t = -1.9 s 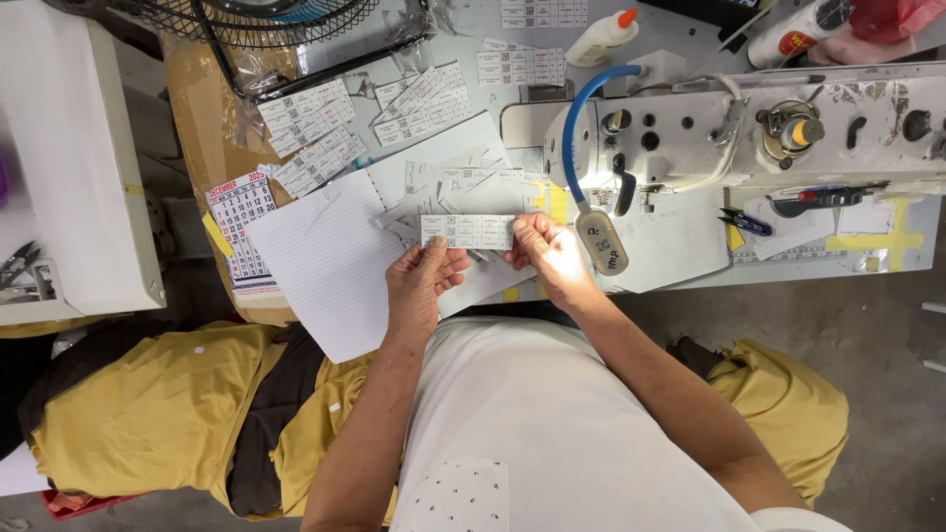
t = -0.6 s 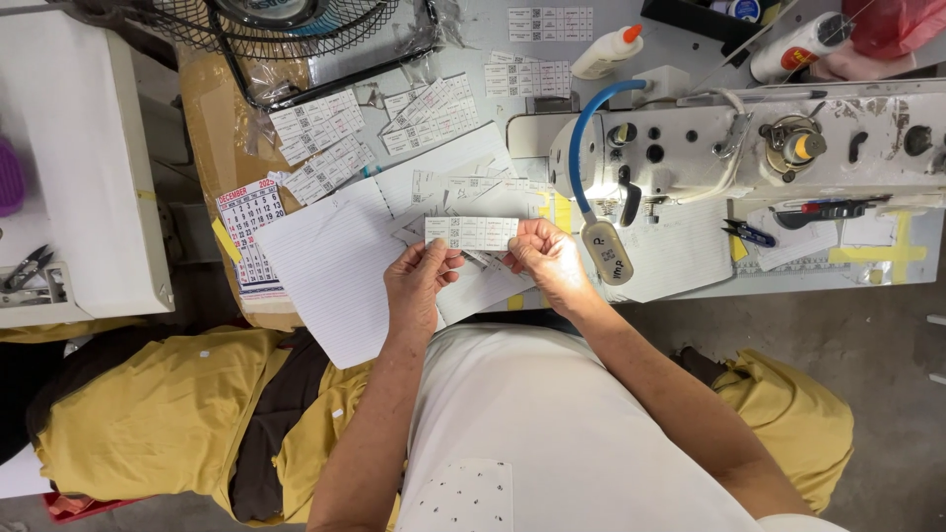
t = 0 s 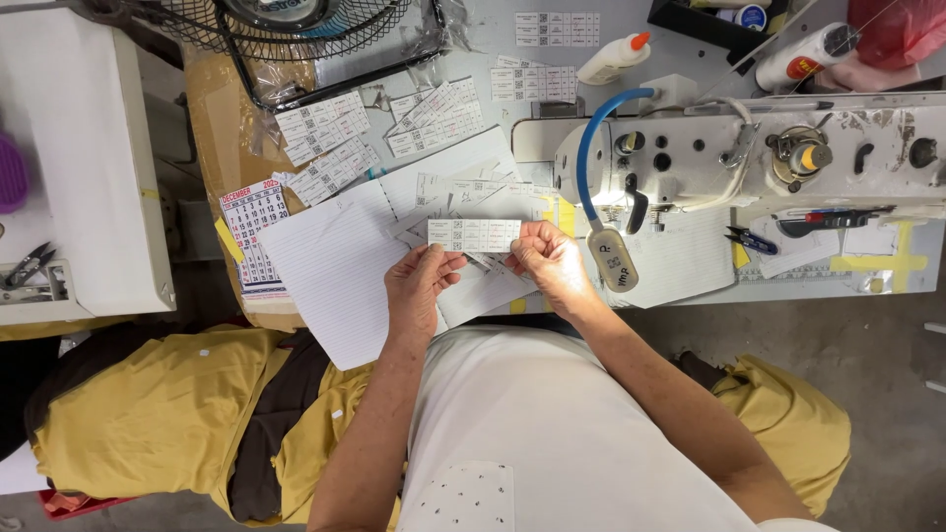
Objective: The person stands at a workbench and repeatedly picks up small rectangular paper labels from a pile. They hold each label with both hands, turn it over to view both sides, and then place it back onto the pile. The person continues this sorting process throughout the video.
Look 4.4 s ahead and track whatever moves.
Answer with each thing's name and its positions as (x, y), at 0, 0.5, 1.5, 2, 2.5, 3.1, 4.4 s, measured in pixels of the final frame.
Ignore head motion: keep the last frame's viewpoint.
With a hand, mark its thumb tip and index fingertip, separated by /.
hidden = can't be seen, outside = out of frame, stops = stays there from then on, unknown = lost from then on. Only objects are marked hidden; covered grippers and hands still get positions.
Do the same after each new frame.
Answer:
wide white printed paper label: (475, 236) (474, 236) (452, 209) (445, 186) (440, 181) (436, 128) (436, 129)
left hand: (440, 244)/(446, 247) (440, 242)/(442, 242) (418, 216)/(422, 215) (409, 197)/(414, 189) (407, 195)/(409, 185) (401, 138)/(399, 135) (414, 218)/(406, 214)
right hand: (511, 244)/(513, 238) (510, 244)/(510, 237) (514, 246)/(514, 237) (520, 256)/(519, 248) (522, 259)/(521, 252) (535, 267)/(528, 261) (520, 297)/(499, 262)

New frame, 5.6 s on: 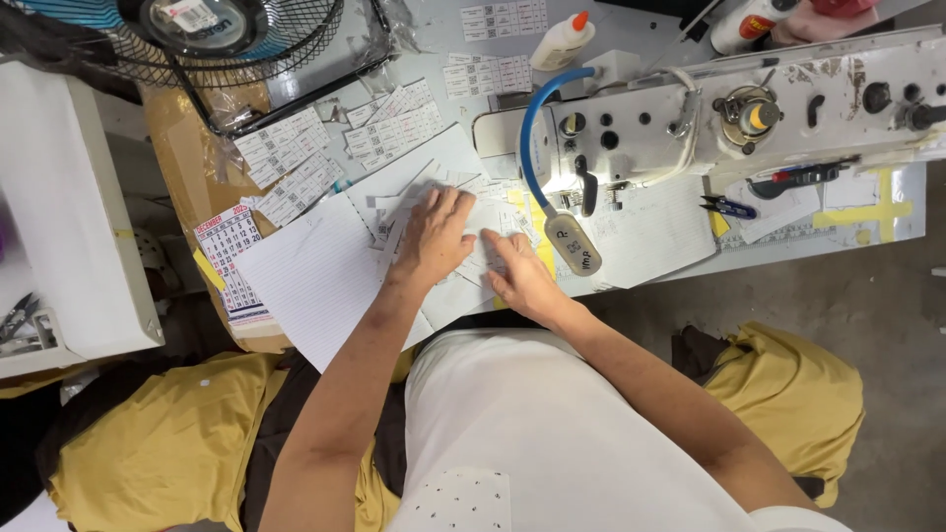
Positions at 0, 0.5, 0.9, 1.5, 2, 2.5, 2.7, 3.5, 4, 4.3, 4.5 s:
white printed paper label: hidden hidden (473, 231) (473, 219) (478, 226) (473, 208) (464, 204) (461, 229) (454, 225) (451, 216) (446, 210)
left hand: (469, 238)/(468, 210) (460, 218)/(463, 216) (462, 224)/(464, 226) (457, 220)/(461, 219) (443, 222)/(453, 217) (433, 219)/(438, 216) (435, 222)/(435, 225) (428, 227)/(424, 229) (417, 225)/(417, 227) (415, 217)/(416, 221) (410, 214)/(413, 217)
right hand: (493, 275)/(485, 233) (506, 264)/(509, 238) (473, 245)/(487, 213) (495, 221)/(493, 220) (515, 224)/(509, 223) (517, 220)/(512, 217) (504, 226)/(505, 222) (500, 223)/(498, 219) (493, 224)/(492, 226) (489, 213)/(488, 216) (482, 204)/(483, 208)

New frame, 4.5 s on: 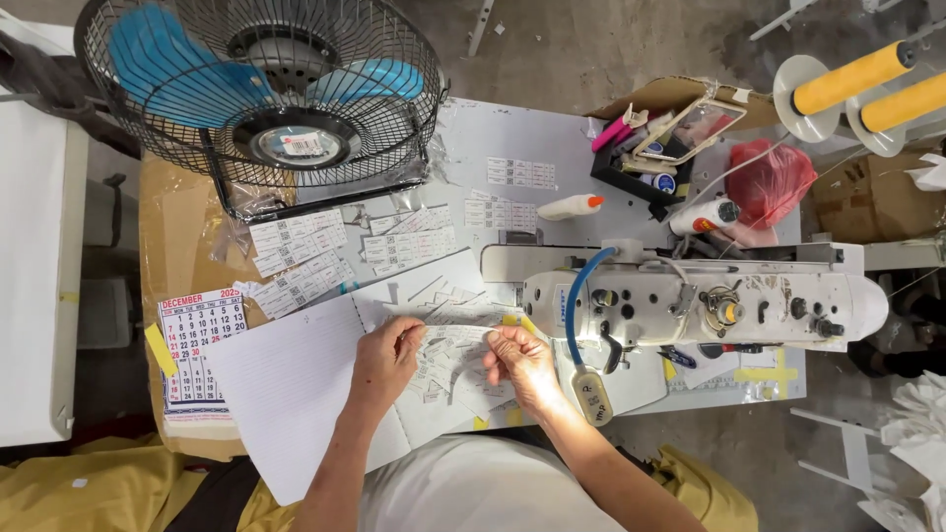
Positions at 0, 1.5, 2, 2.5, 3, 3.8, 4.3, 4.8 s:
white printed paper label: (455, 331) (458, 350) (457, 360) (462, 365) (461, 359) (456, 353) stops
left hand: (422, 331)/(422, 333) (426, 362)/(423, 355) (418, 381)/(430, 358) (423, 365)/(428, 363) (421, 366)/(415, 337) (417, 359)/(411, 337) stops
right hand: (490, 331)/(488, 333) (487, 347)/(492, 333) (496, 355)/(489, 346) (487, 364)/(486, 368) (489, 357)/(488, 361) (486, 355)/(488, 347) stops

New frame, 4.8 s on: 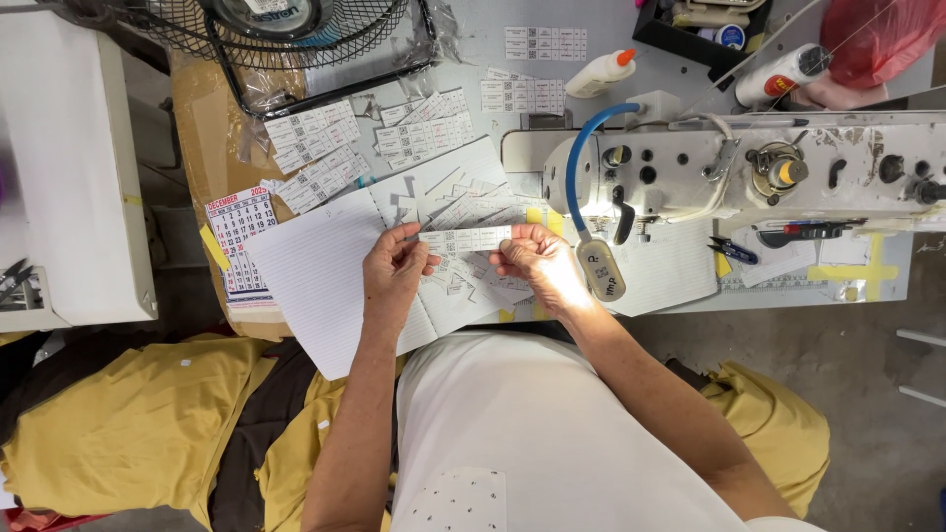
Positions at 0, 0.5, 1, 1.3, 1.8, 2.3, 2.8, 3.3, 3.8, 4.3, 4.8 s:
white printed paper label: (466, 239) (466, 241) (466, 241) (466, 241) (466, 230) (472, 224) (443, 169) (430, 139) stops
left hand: (423, 245)/(420, 226) (426, 248)/(424, 226) (425, 251)/(429, 227) (427, 249)/(429, 228) (431, 234)/(433, 227) (435, 228)/(435, 222) (414, 179)/(414, 176) (398, 147)/(395, 143) (395, 147)/(391, 138) (429, 208)/(430, 212) (450, 242)/(452, 239)
right hand: (500, 243)/(501, 236) (501, 245)/(501, 236) (502, 245)/(502, 237) (503, 245)/(502, 238) (502, 235)/(500, 229) (504, 230)/(504, 224) (507, 238)/(507, 229) (517, 249)/(515, 243) (520, 253)/(517, 248) (532, 270)/(532, 264) (521, 278)/(522, 264)

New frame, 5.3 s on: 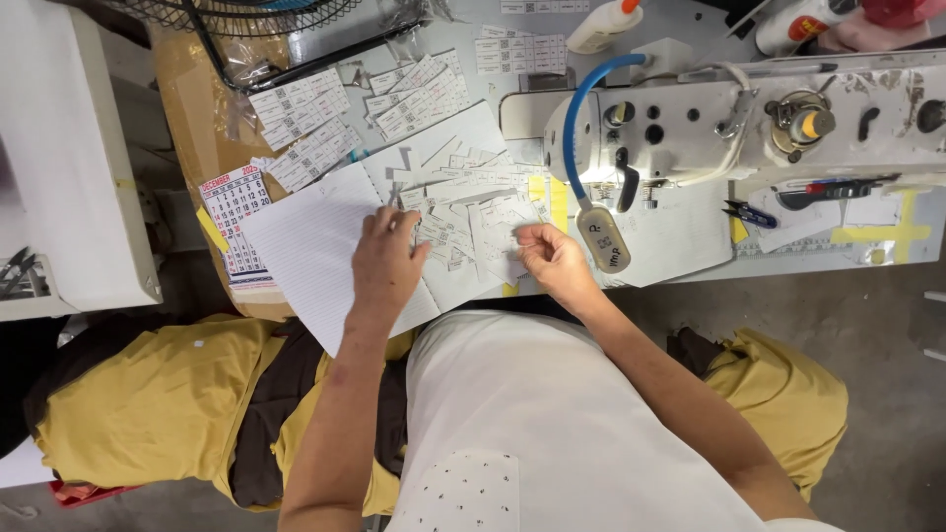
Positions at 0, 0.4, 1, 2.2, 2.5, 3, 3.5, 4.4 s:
white printed paper label: hidden hidden hidden (463, 215) (481, 197) (480, 204) (467, 217) (458, 217)
narrow white paper label strip: hidden hidden hidden (469, 213) (490, 187) (503, 183) (496, 193) (497, 196)
left hand: (424, 243)/(416, 222) (430, 245)/(426, 234) (442, 219)/(436, 201) (423, 227)/(428, 224) (405, 223)/(413, 214) (459, 224)/(472, 242) (454, 220)/(449, 203) (437, 226)/(432, 212)
right hand: (515, 253)/(518, 233) (506, 260)/(506, 228) (511, 248)/(512, 232) (482, 219)/(486, 233) (508, 199)/(503, 214) (512, 205)/(505, 217) (509, 211)/(504, 225) (508, 214)/(502, 223)

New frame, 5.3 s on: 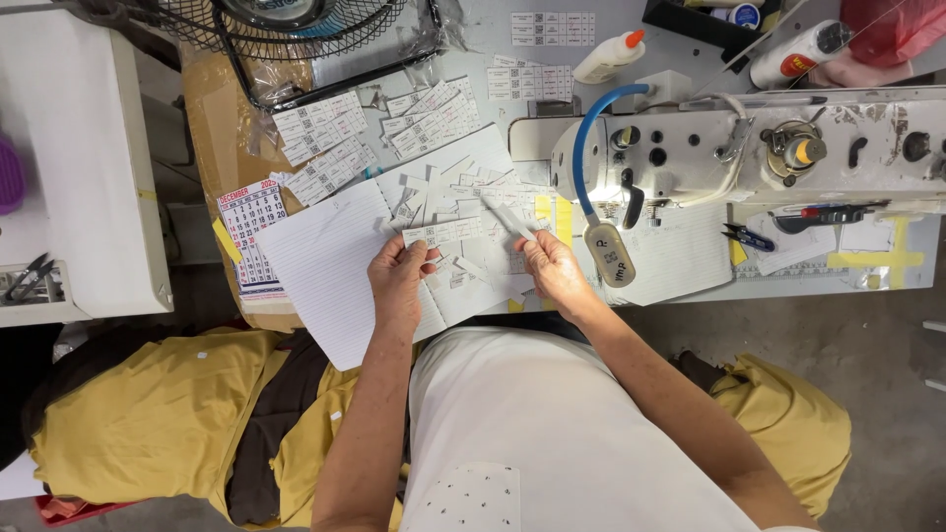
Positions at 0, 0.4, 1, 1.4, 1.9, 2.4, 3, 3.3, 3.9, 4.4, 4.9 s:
white printed paper label: (442, 233) (441, 234) (433, 235) (440, 212) (429, 135) (438, 123) stops
narrow white paper label strip: (507, 217) (523, 220) (492, 238) (502, 243) (514, 239) (505, 239) (498, 237) (487, 243) (485, 238) (481, 235) (478, 234)
left hand: (424, 240)/(419, 233) (424, 241)/(419, 233) (421, 254)/(415, 228) (433, 220)/(431, 209) (413, 129)/(410, 138) (425, 117)/(400, 112) (501, 252)/(492, 241) (488, 243)/(482, 252) (467, 238)/(469, 243) (461, 237)/(460, 243) (458, 237)/(458, 241)
right hand: (528, 238)/(516, 248) (522, 229)/(513, 256) (513, 250)/(508, 260) (512, 250)/(510, 253) (525, 239)/(518, 235) (515, 252)/(518, 235) (509, 249)/(510, 235) (502, 253)/(505, 239) (519, 240)/(525, 228) stops

